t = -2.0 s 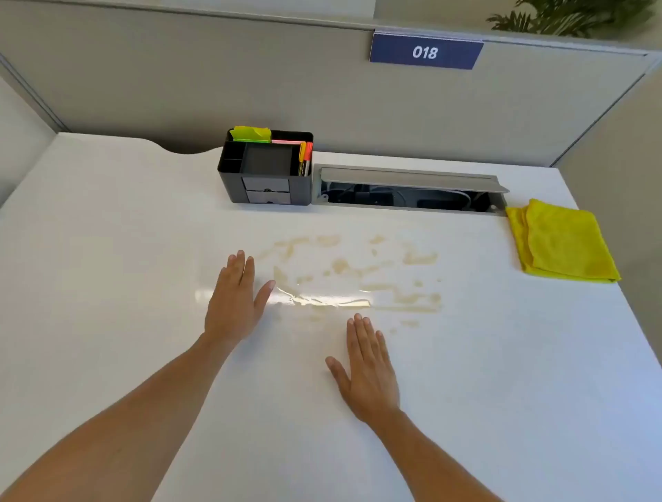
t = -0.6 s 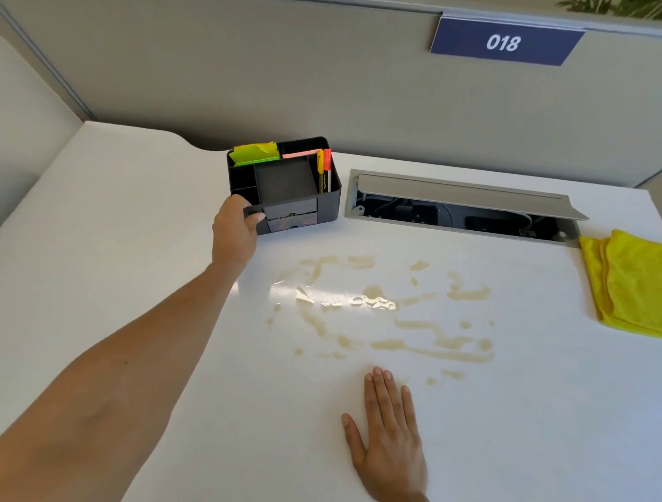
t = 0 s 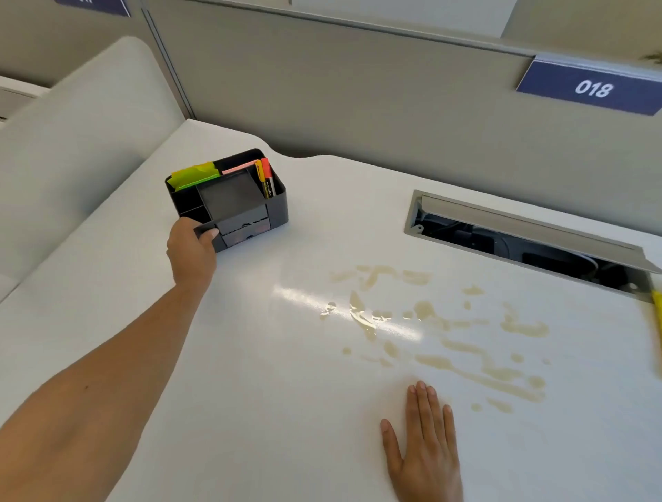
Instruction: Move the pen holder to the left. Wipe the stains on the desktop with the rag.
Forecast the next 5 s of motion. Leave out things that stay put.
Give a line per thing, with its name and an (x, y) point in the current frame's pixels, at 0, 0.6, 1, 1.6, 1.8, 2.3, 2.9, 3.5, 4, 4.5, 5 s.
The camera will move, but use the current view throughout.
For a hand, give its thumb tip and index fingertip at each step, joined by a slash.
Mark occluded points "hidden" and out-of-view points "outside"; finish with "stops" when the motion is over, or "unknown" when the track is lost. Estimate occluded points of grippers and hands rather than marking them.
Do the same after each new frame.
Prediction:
black pen holder: (229, 199) (175, 189) (172, 178) stops
yellow rag: (658, 314) (658, 314) (658, 314) (658, 314) (658, 314) (658, 314) outside (652, 370) (580, 382) (552, 339) (440, 329)
left hand: (212, 229)/(204, 230) (166, 217)/(154, 219) (172, 205)/(147, 202) (367, 383)/(354, 355) (407, 440)/(407, 422) (437, 457)/(424, 418) (428, 449)/(423, 412) (432, 454)/(423, 412) (357, 391)/(348, 365) (320, 360)/(296, 328) (316, 352)/(296, 321)
right hand: (389, 417)/(415, 389) (387, 416)/(413, 389) (386, 416)/(411, 389) (389, 418)/(414, 387) (396, 426)/(410, 392) (581, 433)/(595, 407) outside (515, 347)/(514, 328) (474, 360)/(506, 337) (474, 323)/(500, 305) (383, 339)/(392, 310)

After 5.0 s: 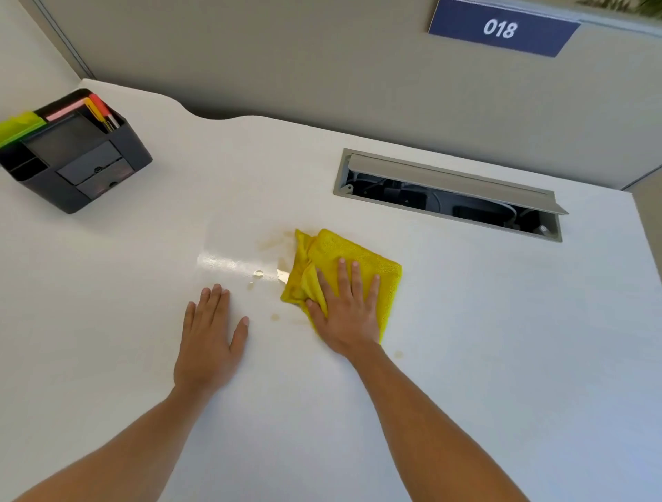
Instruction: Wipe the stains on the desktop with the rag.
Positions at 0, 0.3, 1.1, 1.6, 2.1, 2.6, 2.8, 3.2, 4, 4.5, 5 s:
yellow rag: (342, 284) (430, 290) (397, 311) (399, 251) (293, 247) (288, 248) (295, 237) (287, 232) (464, 253) (397, 292) (321, 314)
right hand: (311, 301)/(321, 272) (399, 302)/(415, 279) (366, 328)/(379, 298) (358, 247)/(385, 231) (262, 267)/(268, 237) (262, 265)/(265, 239) (263, 254)/(269, 229) (268, 251)/(268, 227) (430, 254)/(450, 240) (360, 298)/(380, 276) (284, 338)/(301, 303)

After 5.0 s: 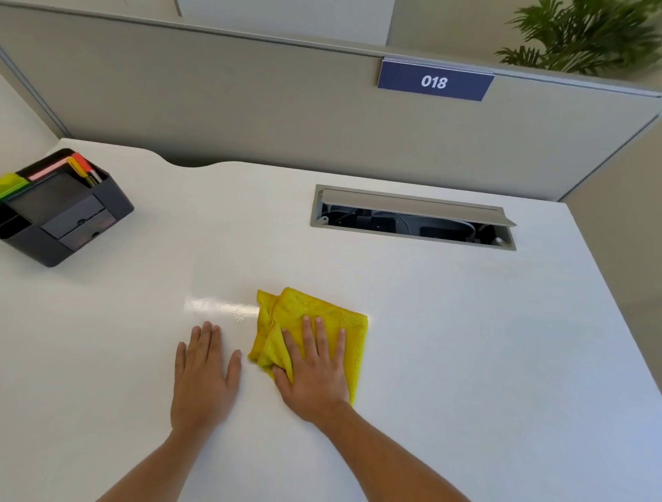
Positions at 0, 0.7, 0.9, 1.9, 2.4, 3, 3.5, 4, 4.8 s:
yellow rag: (309, 341) (238, 327) (237, 331) (232, 287) (281, 305) (272, 273) (256, 256) (286, 244) (317, 330)
left hand: (236, 355)/(212, 332) (211, 354)/(203, 326) (251, 368)/(253, 343) (275, 291)/(271, 267) (318, 326)/(318, 300) (307, 280)/(300, 261) (289, 259)/(282, 240) (317, 257)/(315, 237) (343, 360)/(348, 332)
right hand: (276, 367)/(289, 332) (218, 358)/(217, 325) (253, 376)/(245, 338) (410, 381)/(428, 362) (409, 383)/(429, 361) (419, 387)/(429, 362) stops

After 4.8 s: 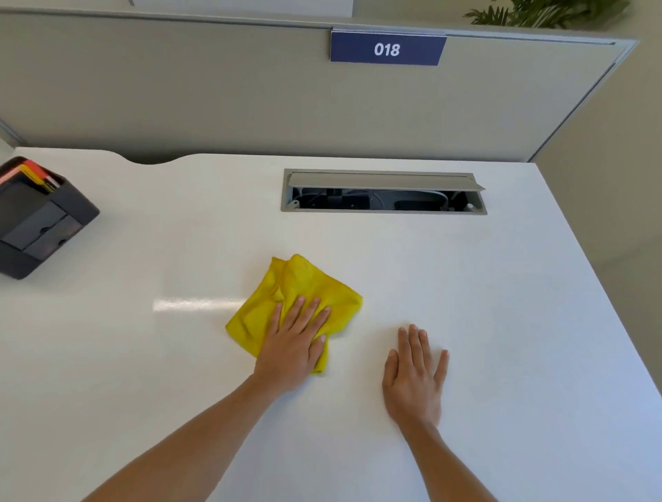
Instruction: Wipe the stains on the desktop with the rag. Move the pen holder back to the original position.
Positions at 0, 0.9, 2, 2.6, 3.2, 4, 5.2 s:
black pen holder: (31, 215) (31, 215) (31, 215) (31, 215) (12, 217) (128, 168) (234, 171)
yellow rag: (294, 312) (331, 363) (259, 299) (249, 281) stops
left hand: (321, 337)/(325, 310) (359, 396)/(358, 366) (137, 362)/(141, 356) (74, 322)/(61, 311) (8, 255)/outside (104, 206)/(90, 205) (194, 192)/(187, 186)
right hand: (397, 354)/(407, 330) (409, 352)/(416, 327) (228, 320)/(243, 289) (216, 301)/(234, 273) stops

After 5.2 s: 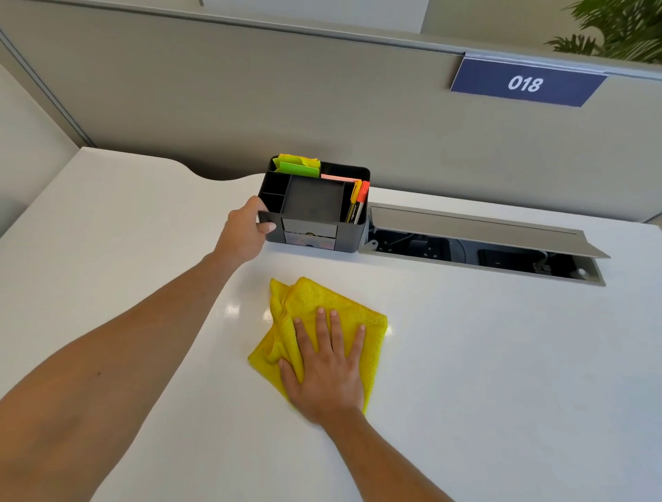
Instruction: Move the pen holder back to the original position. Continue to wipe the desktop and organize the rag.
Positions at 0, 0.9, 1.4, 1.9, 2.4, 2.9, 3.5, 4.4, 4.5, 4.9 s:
yellow rag: (319, 343) (314, 330) (271, 315) (399, 303) (339, 362) (421, 383) (493, 438) (443, 309) (446, 309) (549, 336)
left hand: (270, 225)/(264, 218) (199, 415)/(193, 397) (198, 408)/(192, 387) (196, 413)/(192, 389) (195, 413)/(191, 391) (336, 444)/(318, 416) (410, 456)/(395, 428) (402, 454)/(393, 428) stops
right hand: (283, 358)/(302, 321) (278, 347)/(294, 309) (240, 338)/(246, 306) (375, 313)/(384, 285) (307, 384)/(318, 344) (395, 406)/(402, 365) (452, 456)/(473, 415) (416, 324)/(427, 292) (427, 324)/(431, 291) (514, 331)/(538, 315)

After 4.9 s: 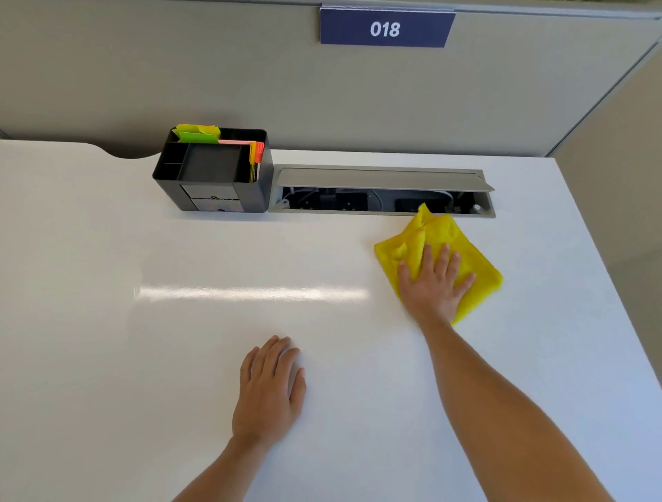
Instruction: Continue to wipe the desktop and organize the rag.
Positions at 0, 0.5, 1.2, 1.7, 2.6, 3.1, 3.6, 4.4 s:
yellow rag: (439, 265) (363, 335) (431, 385) (489, 368) (487, 354) (546, 313) (552, 285) (553, 257)
left hand: (298, 373)/(297, 356) (297, 376)/(293, 356) (297, 377)/(292, 356) (362, 379)/(357, 363) stops
right hand: (404, 264)/(430, 248) (333, 355)/(350, 320) (398, 407)/(416, 366) (459, 381)/(478, 344) (533, 356)/(564, 350) (571, 302)/(621, 278) (506, 296)/(521, 278) (511, 286)/(519, 263)

